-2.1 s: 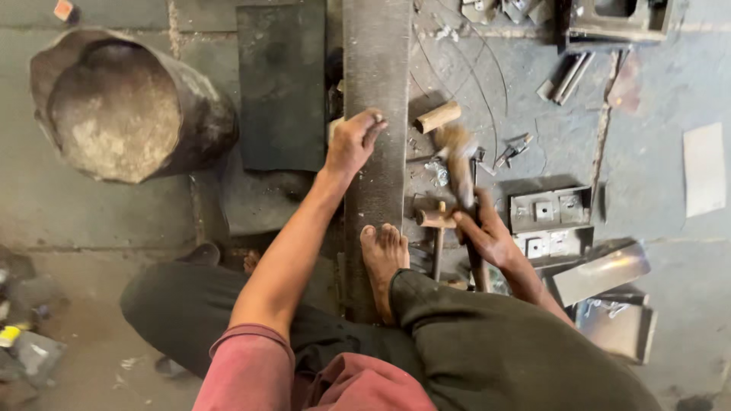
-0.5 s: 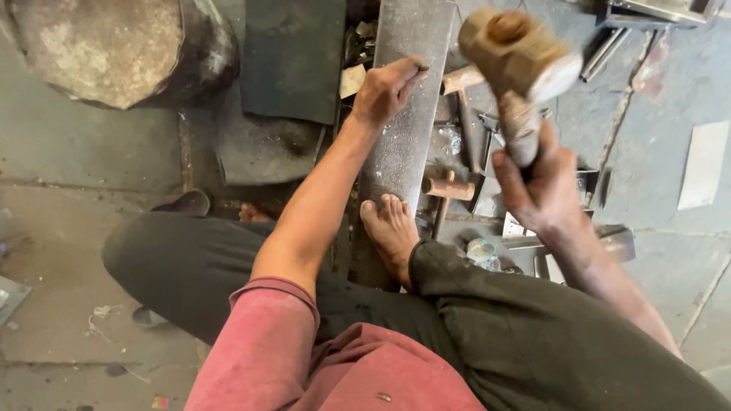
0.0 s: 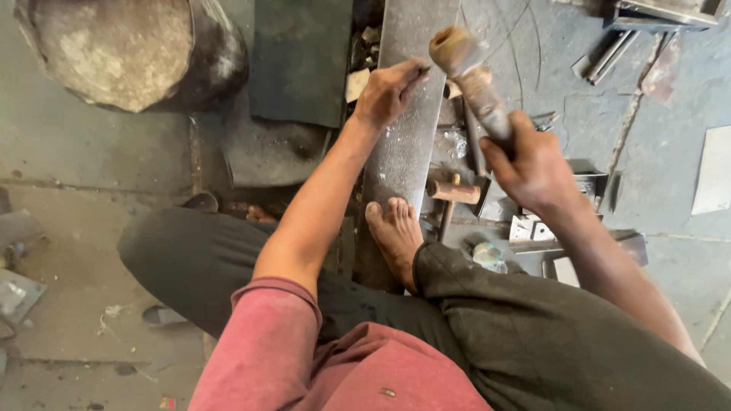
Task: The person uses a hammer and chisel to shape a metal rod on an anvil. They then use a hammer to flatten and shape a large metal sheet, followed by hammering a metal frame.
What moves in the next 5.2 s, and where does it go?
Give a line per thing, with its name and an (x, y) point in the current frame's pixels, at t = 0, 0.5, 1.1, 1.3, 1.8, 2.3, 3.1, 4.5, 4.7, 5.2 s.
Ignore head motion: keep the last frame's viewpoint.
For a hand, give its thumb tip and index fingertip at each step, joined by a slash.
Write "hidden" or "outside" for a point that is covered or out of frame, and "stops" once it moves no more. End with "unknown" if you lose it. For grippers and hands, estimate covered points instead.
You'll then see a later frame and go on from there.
steel-headed hammer with wooden handle: (477, 89) (516, 81) (487, 75) (506, 93) (479, 87) (511, 100) (468, 101) (422, 129) (435, 118) (433, 128)
short metal rod: (424, 71) (424, 68) (424, 69) (425, 71) (423, 72) (424, 72) (421, 70) (365, 112) stops
left hand: (427, 72)/(425, 61) (427, 74)/(424, 62) (427, 74)/(424, 65) (427, 76)/(424, 67) (426, 77)/(422, 67) (431, 77)/(428, 66) (429, 73)/(430, 60) (363, 110)/(356, 122) (361, 104)/(355, 114) (360, 104)/(352, 121)
right hand: (489, 149)/(509, 145) (504, 142)/(518, 134) (498, 148)/(510, 147) (501, 149)/(508, 126) (494, 151)/(514, 149) (497, 148)/(506, 132) (480, 156)/(493, 149) (435, 164)/(446, 150) (438, 155)/(452, 149) (437, 157)/(448, 152)

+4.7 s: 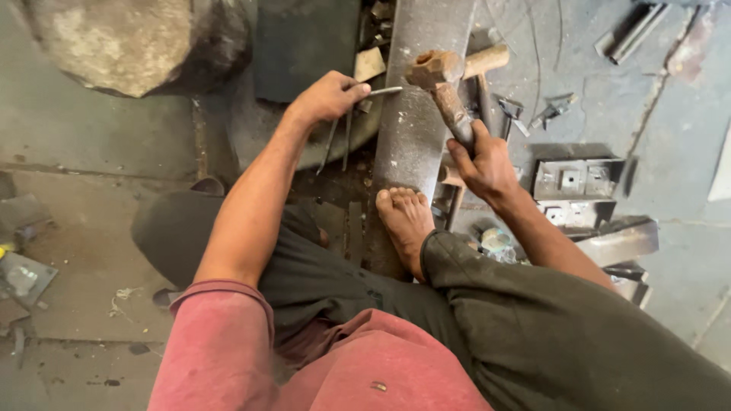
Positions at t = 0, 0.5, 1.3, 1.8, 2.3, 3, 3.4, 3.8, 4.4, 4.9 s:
steel-headed hammer with wooden handle: (448, 100) (445, 111) (434, 110) (441, 98) (446, 97) (438, 102) (446, 101) (441, 107) (434, 108) (435, 105)
left hand: (370, 85)/(364, 95) (369, 85)/(360, 102) (373, 78)/(356, 97) (363, 73)/(353, 91) (366, 69)/(350, 86) (368, 62)/(346, 78) (369, 60)/(345, 75) stops

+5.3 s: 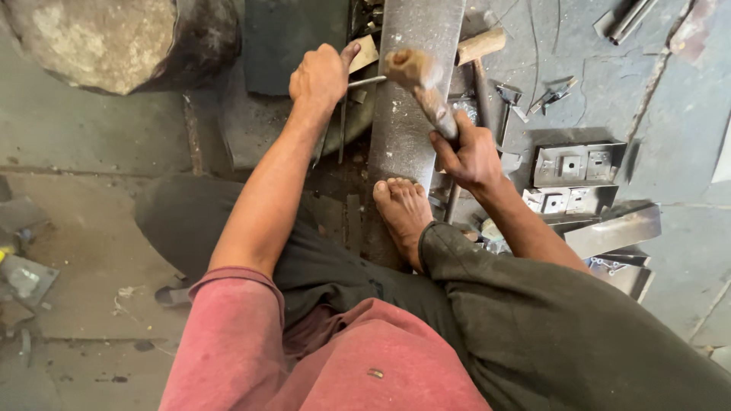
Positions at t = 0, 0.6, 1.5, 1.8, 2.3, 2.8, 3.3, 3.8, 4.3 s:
left hand: (357, 44)/(332, 66) (365, 90)/(361, 93) (367, 83)/(360, 97) (367, 80)/(359, 96) (365, 75)/(354, 92) (370, 70)/(353, 92) (359, 66)/(347, 81) (353, 62)/(338, 71) (356, 60)/(344, 73)
right hand: (436, 133)/(446, 125) (446, 136)/(463, 140) (439, 135)/(451, 130) (442, 134)/(452, 130) (434, 138)/(452, 130) (437, 130)/(455, 128) (436, 133)/(453, 125) (436, 129)/(453, 126) (433, 135)/(445, 127)

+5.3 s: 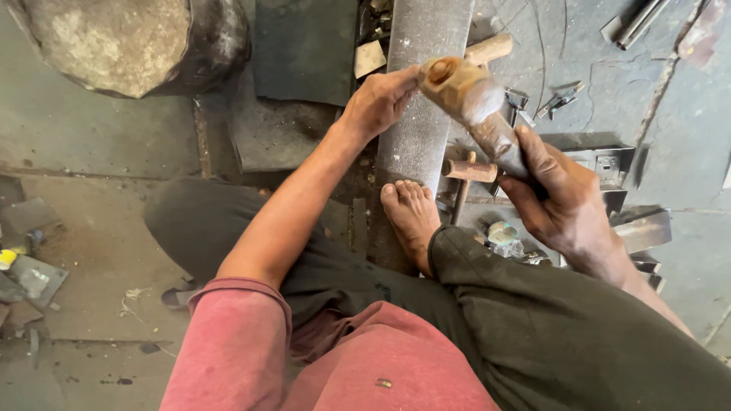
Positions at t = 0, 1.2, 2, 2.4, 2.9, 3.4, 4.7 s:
steel-headed hammer with wooden handle: (483, 121) (485, 110) (456, 163) stops
short metal rod: hidden (418, 76) (435, 92) (458, 111) (466, 117) (484, 162) (474, 141)
left hand: (419, 86)/(427, 72) (421, 84)/(421, 74) (428, 77)/(434, 46) (447, 90)/(459, 79) (443, 103)/(446, 94) (399, 55)/(365, 18) (331, 47)/(324, 57)
right hand: (501, 178)/(521, 122) (500, 167)/(514, 118) (443, 148)/(439, 128) (453, 149)/(453, 142) (473, 145)/(478, 138) (478, 161)/(481, 160) (401, 233)/(407, 235)

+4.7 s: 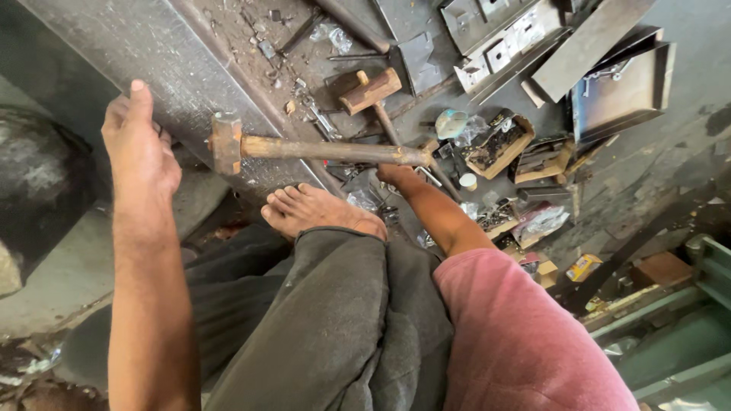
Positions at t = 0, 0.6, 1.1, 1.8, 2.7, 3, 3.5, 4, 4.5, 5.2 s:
steel-headed hammer with wooden handle: (306, 150) (306, 150) (306, 150) (363, 69) (261, 98) (288, 131) (268, 89) (295, 60) (309, 122) (306, 115)
short metal rod: hidden hidden outside (185, 58) (244, 61) (249, 29) (249, 33) (252, 32) (249, 37) (243, 38)
left hand: (135, 86)/(143, 96) (147, 74)/(157, 80) (141, 53)/(104, 40) (210, 49)/(208, 30) (241, 38)/(232, 17) (251, 29)/(249, 12) (254, 29)/(250, 19) (251, 34)/(257, 22) (250, 39)/(254, 25) (245, 42)/(253, 29)
right hand: (365, 175)/(374, 171) (313, 132)/(326, 131) outside (370, 107)/(378, 91) (343, 126)/(357, 97) (332, 159)/(329, 105) (346, 122)/(360, 96) (361, 119)/(362, 82) (349, 147)/(352, 112) (345, 143)/(352, 112)

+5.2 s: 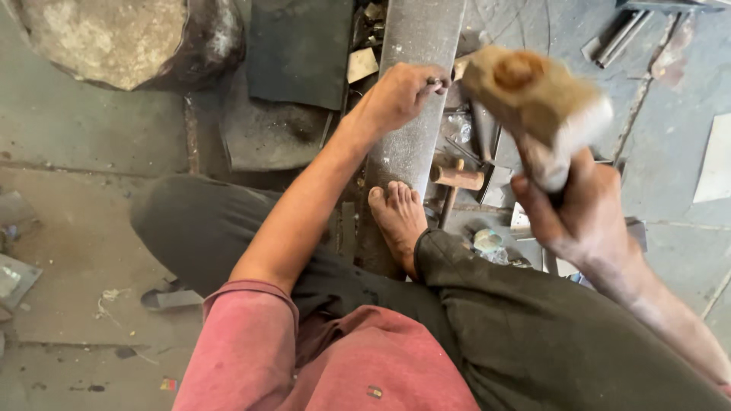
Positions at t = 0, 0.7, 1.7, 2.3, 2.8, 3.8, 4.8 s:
steel-headed hammer with wooden handle: (541, 126) (516, 114) (469, 120) (447, 110) (426, 114) (455, 83) (434, 116)
short metal rod: (435, 81) (436, 83) (387, 87) (374, 101) (369, 98) (375, 93) (370, 92)
left hand: (434, 84)/(447, 81) (430, 88)/(443, 86) (380, 96)/(374, 90) (364, 106)/(358, 105) (362, 100)/(357, 106) (366, 91)/(351, 107) (364, 85)/(349, 99)
right hand: (520, 167)/(538, 152) (507, 167)/(534, 159) (469, 172)/(477, 167) (447, 149)/(459, 142) (439, 148)/(452, 138) (455, 131)/(467, 122) (439, 142)/(450, 131)

